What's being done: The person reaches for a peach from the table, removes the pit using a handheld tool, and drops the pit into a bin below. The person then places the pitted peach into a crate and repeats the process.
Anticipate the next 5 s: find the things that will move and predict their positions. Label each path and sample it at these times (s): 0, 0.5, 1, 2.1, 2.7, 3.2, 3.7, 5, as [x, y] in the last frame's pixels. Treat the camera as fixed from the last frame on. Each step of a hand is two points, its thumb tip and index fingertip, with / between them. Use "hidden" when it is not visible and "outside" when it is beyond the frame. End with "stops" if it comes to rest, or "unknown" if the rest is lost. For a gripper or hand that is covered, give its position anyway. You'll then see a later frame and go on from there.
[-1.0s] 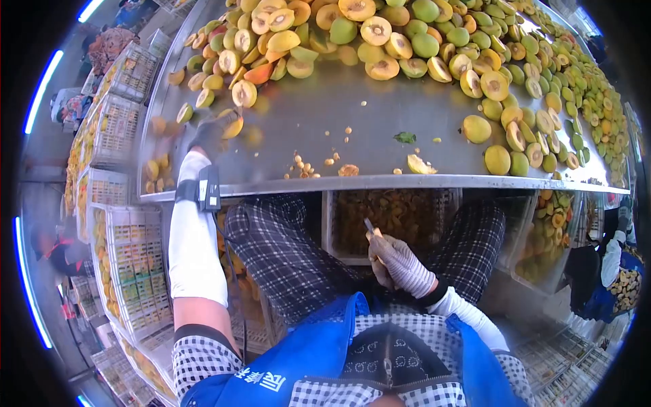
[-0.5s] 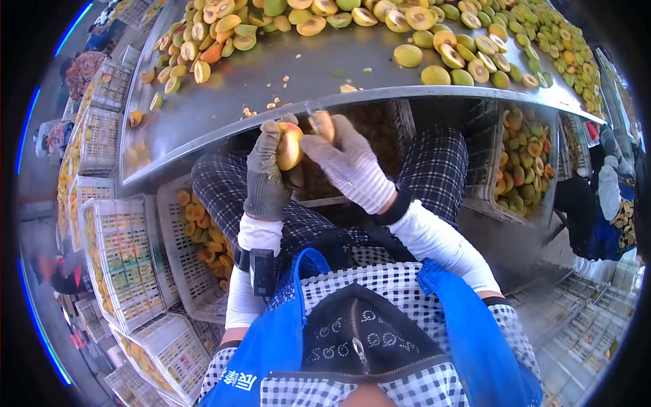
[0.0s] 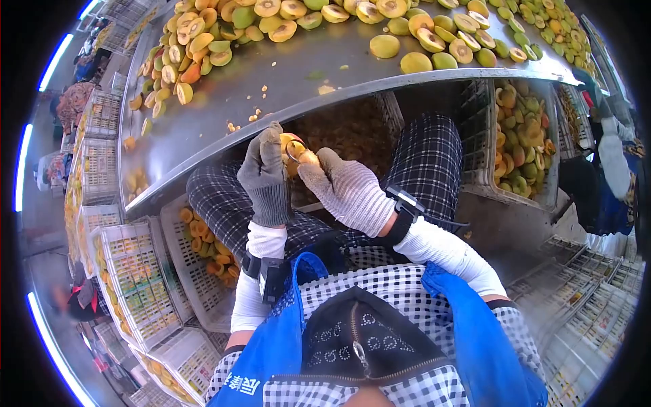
pitting tool with metal loop: [304, 156] [295, 154] [312, 159] [308, 165] [304, 160] [314, 145] [306, 138] [321, 169]
yellow peach half with red blush: [290, 150] [284, 147] [297, 154] [313, 153] [164, 232] hidden hidden hidden
yellow peach half: [184, 93] [184, 93] [184, 93] [184, 93] [184, 93] [193, 102] [202, 105] [299, 162]
left hand: [270, 136]/[275, 129] [262, 122]/[283, 124] [272, 122]/[308, 126] [294, 122]/[305, 127] [146, 194]/[147, 194] [189, 99]/[189, 96] [190, 96]/[198, 95] [262, 152]/[304, 132]
right hand: [303, 169]/[321, 171] [293, 161]/[295, 171] [309, 165]/[314, 178] [316, 164]/[316, 200] [306, 175]/[312, 182] [313, 151]/[316, 149] [289, 163]/[304, 144] [319, 183]/[330, 183]

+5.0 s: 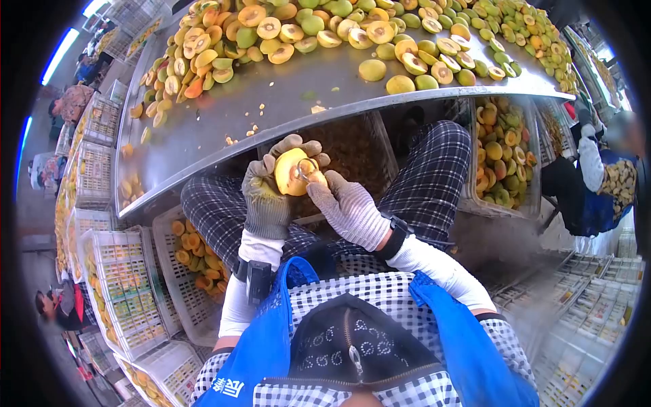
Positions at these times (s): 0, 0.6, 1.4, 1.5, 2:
pitting tool with metal loop: [313, 177] [301, 165] [280, 195] [272, 203] [277, 200]
yellow peach half: [293, 171] [287, 168] [278, 175] [276, 181] [287, 178]
left hand: [262, 156]/[300, 142] [275, 134]/[299, 136] [253, 172]/[276, 160] [251, 171]/[265, 165] [267, 162]/[281, 166]
right hand: [312, 188]/[321, 191] [297, 170]/[301, 179] [276, 203]/[276, 225] [268, 207]/[272, 234] [284, 202]/[286, 240]

